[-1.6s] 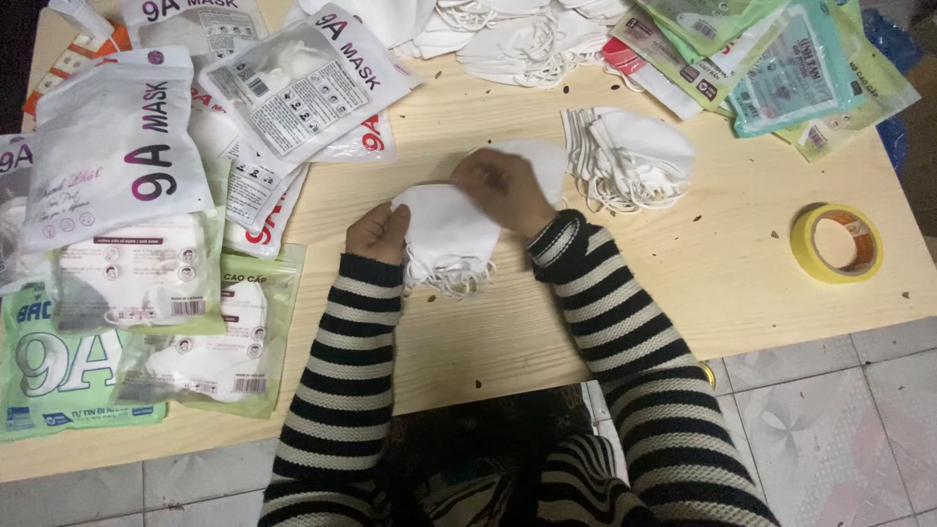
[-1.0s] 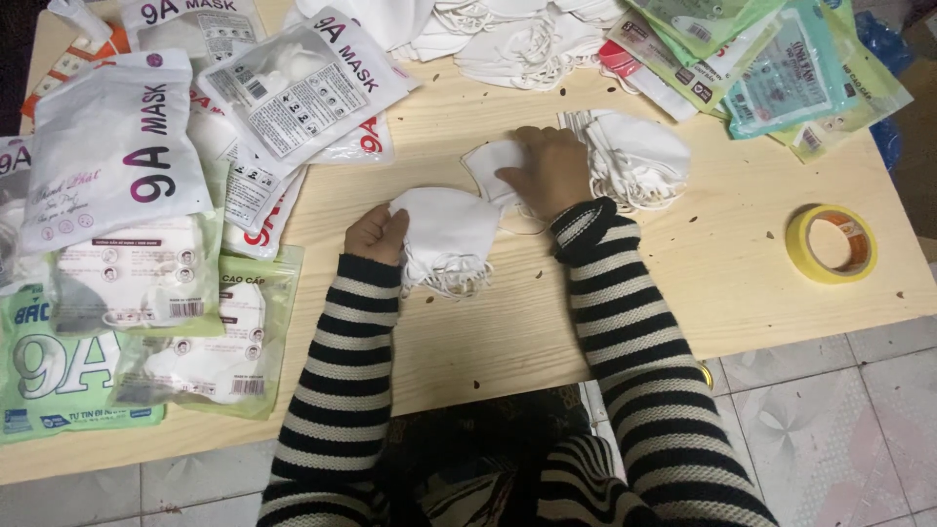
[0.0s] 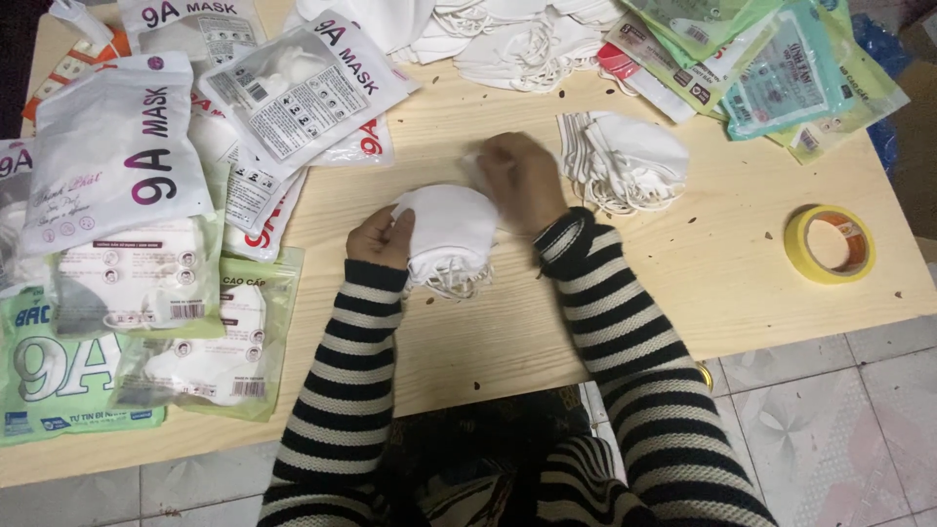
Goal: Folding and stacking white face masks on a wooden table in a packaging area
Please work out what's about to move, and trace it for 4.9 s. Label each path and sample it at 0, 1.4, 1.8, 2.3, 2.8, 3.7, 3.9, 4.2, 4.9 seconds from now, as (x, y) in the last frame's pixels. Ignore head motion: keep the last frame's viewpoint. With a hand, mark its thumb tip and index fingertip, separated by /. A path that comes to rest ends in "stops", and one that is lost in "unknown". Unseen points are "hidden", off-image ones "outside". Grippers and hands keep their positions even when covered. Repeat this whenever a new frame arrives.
white face mask: hidden (499, 173) (489, 177) (448, 227) (446, 219) hidden hidden hidden hidden
white face mask: hidden hidden hidden (530, 168) (530, 168) (507, 170) (517, 167) (546, 161) (456, 218)
left hand: (402, 215)/(408, 210) (390, 217)/(398, 212) (390, 210)/(405, 228) (403, 196)/(413, 209) (393, 205)/(401, 201) (403, 207)/(407, 205) (406, 210)/(411, 210) (411, 198)/(419, 210) (399, 205)/(406, 198)
right hand: (482, 160)/(482, 149) (508, 167)/(512, 158) (494, 157)/(501, 127) (445, 209)/(443, 181) (459, 188)/(459, 183) (513, 187)/(526, 130) (521, 182)/(530, 135) (564, 156)/(571, 140) (469, 206)/(470, 193)

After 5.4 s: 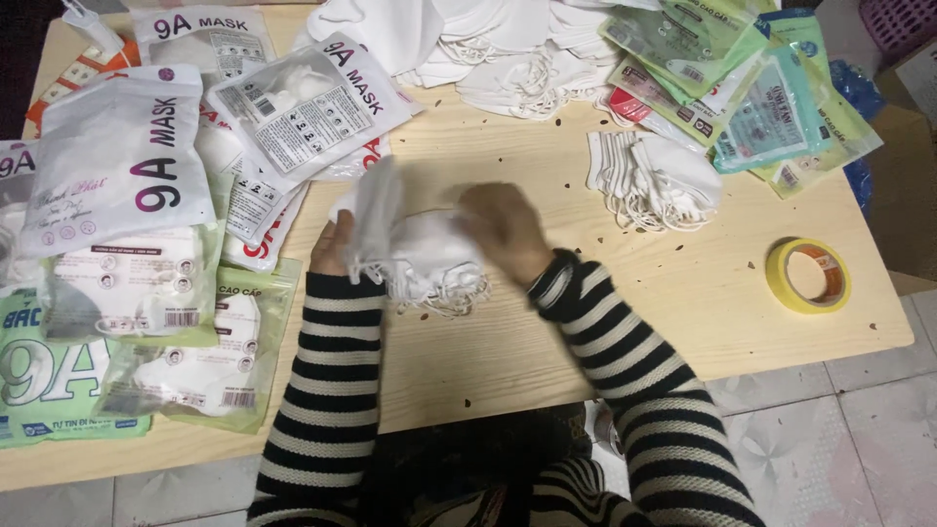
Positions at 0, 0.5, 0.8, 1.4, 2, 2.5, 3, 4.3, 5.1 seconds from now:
stack of white face masks: (432, 258) (407, 229) (447, 247) (446, 237) (452, 252) stops
white face mask: hidden hidden hidden (515, 190) (458, 249) hidden hidden hidden hidden
left hand: (353, 226)/(363, 220) (365, 226)/(369, 217) (407, 218)/(403, 213) (406, 213)/(409, 206) (413, 220)/(426, 240) (413, 230)/(422, 229) (415, 231)/(417, 224) (408, 223)/(413, 215) (408, 226)/(410, 219)
right hand: (441, 216)/(444, 195) (442, 251)/(445, 230) (514, 191)/(516, 165) (528, 179)/(533, 157) (466, 219)/(465, 205) (513, 189)/(539, 147) (524, 192)/(534, 156) (520, 198)/(538, 156) (554, 156)/(553, 152)

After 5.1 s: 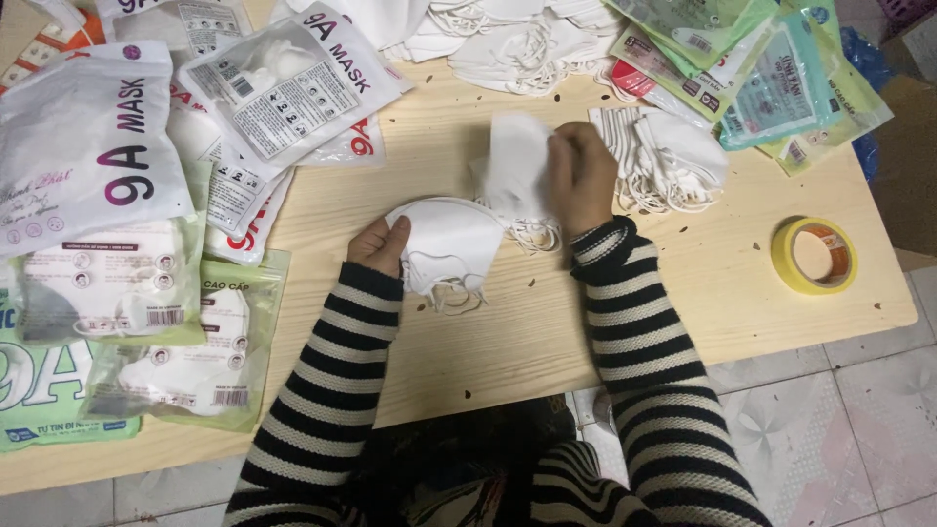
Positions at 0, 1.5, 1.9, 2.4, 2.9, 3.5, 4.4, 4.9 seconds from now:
white face mask: hidden (510, 178) (510, 177) (512, 178) (509, 166) (444, 236) hidden hidden
white face mask: hidden hidden hidden hidden hidden (523, 177) (514, 177) (467, 216)
right hand: (555, 136)/(555, 132) (524, 185)/(541, 138) (528, 181)/(536, 153) (531, 185)/(538, 154) (530, 152)/(531, 147) (456, 225)/(461, 217) (530, 184)/(542, 145) (487, 186)/(492, 173)

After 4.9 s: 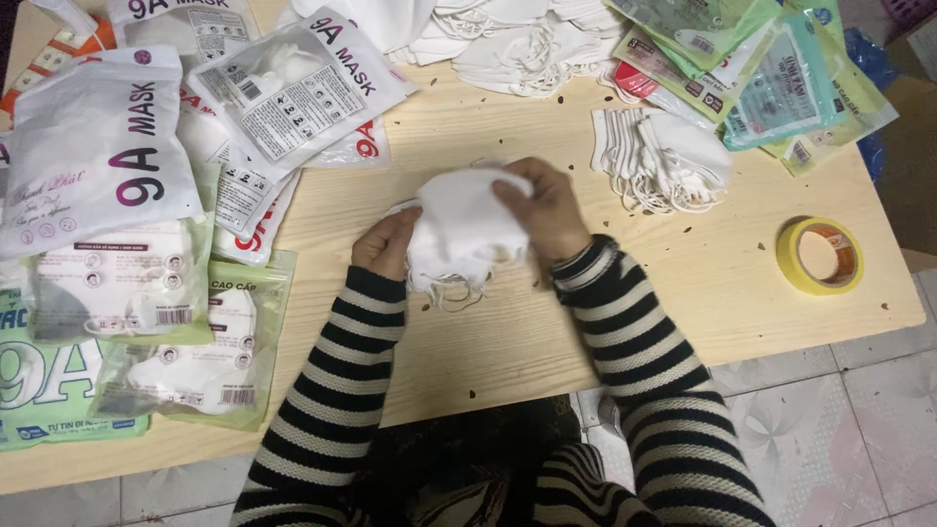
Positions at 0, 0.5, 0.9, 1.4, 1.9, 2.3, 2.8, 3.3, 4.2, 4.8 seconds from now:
stack of white face masks: (447, 256) (448, 247) (449, 249) (441, 237) (459, 253) (462, 254) (457, 246) (456, 244) (456, 246) (457, 252)
white face mask: hidden (505, 184) (512, 183) (528, 165) (462, 243) (464, 245) hidden hidden hidden hidden
white face mask: hidden hidden hidden hidden (518, 179) (518, 179) (518, 179) (506, 181) (510, 184) (459, 224)
left hand: (410, 213)/(416, 209) (405, 215)/(410, 214) (408, 210)/(413, 216) (390, 216)/(392, 203) (413, 221)/(420, 223) (416, 231)/(423, 240) (409, 224)/(414, 232) (409, 222)/(414, 233) (408, 223)/(413, 234) (404, 219)/(417, 244)
right hand: (488, 187)/(493, 174) (503, 176)/(515, 151) (522, 192)/(533, 151) (564, 140)/(570, 135) (468, 215)/(471, 208) (464, 217)/(467, 209) (520, 194)/(530, 151) (520, 196)/(534, 148) (524, 191)/(539, 166) (470, 205)/(479, 193)

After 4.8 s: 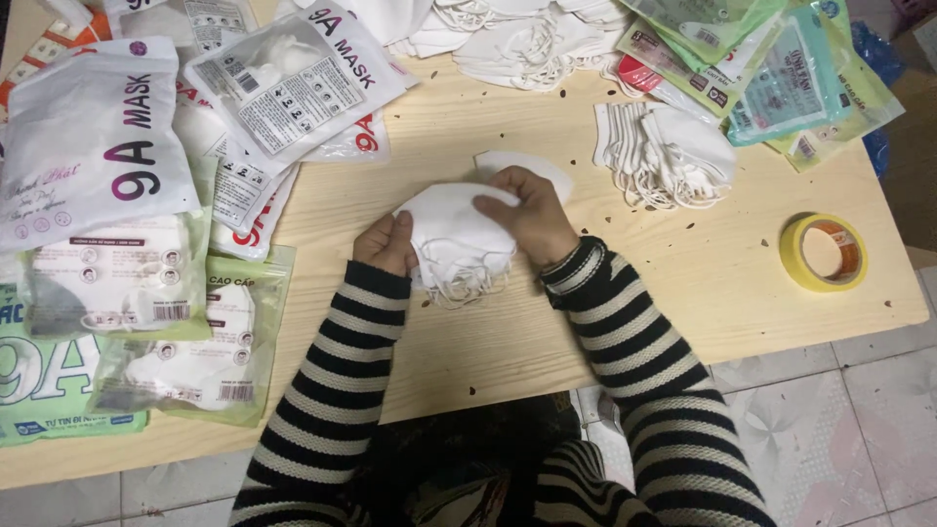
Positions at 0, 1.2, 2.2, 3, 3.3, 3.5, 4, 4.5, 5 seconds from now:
stack of white face masks: (457, 249) (457, 243) (458, 244) (456, 246) (458, 251) (458, 240) (447, 233) (446, 243) (454, 249)
white face mask: (524, 170) (511, 178) (510, 179) (514, 170) (457, 229) hidden hidden hidden hidden
white face mask: hidden hidden hidden hidden (501, 169) (501, 169) (505, 179) (504, 181) (451, 228)
left hand: (404, 215)/(416, 241) (412, 220)/(416, 229) (412, 219)/(417, 221) (417, 221)/(419, 205) (412, 219)/(413, 220) (412, 219)/(410, 236) (390, 212)/(393, 207) (401, 218)/(412, 224) (401, 206)/(418, 216)
right hand: (470, 201)/(479, 189) (526, 195)/(534, 164) (532, 174)/(542, 142) (546, 146)/(553, 139) (479, 194)/(478, 189) (514, 170)/(519, 162) (513, 191)/(520, 166) (514, 168)/(525, 137) (460, 220)/(462, 192)

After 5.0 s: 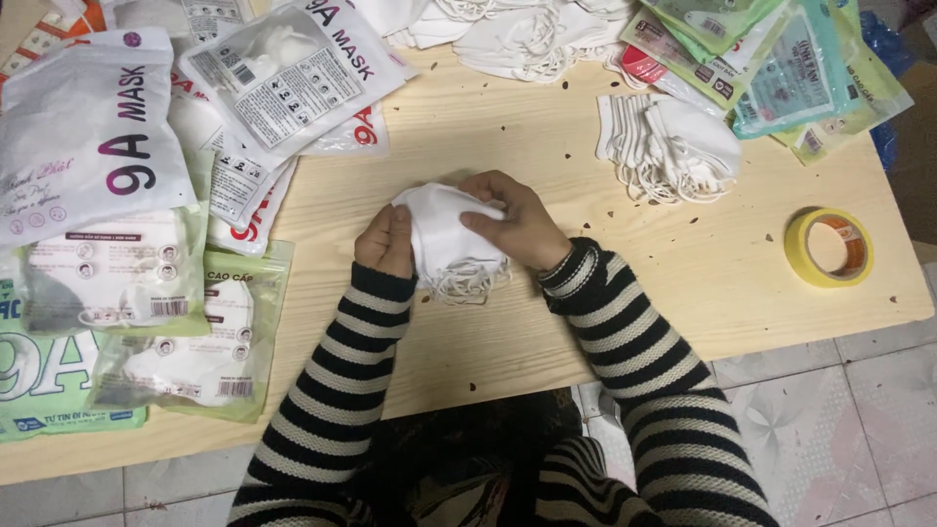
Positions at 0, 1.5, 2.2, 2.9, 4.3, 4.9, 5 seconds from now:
stack of white face masks: (454, 244) (433, 231) (434, 227) (428, 220) (454, 239) (448, 233) (445, 232)
white face mask: hidden hidden (517, 178) (533, 159) (456, 234) hidden hidden
left hand: (400, 201)/(417, 211) (386, 200)/(387, 189) (388, 197)/(390, 187) (383, 194)/(391, 187) (425, 208)/(434, 210) (400, 208)/(404, 201) (395, 205)/(397, 198)
right hand: (460, 214)/(463, 186) (526, 177)/(550, 133) (532, 165)/(542, 150) (579, 131)/(580, 125) (474, 203)/(473, 193) (514, 185)/(535, 142) (528, 172)/(535, 156)

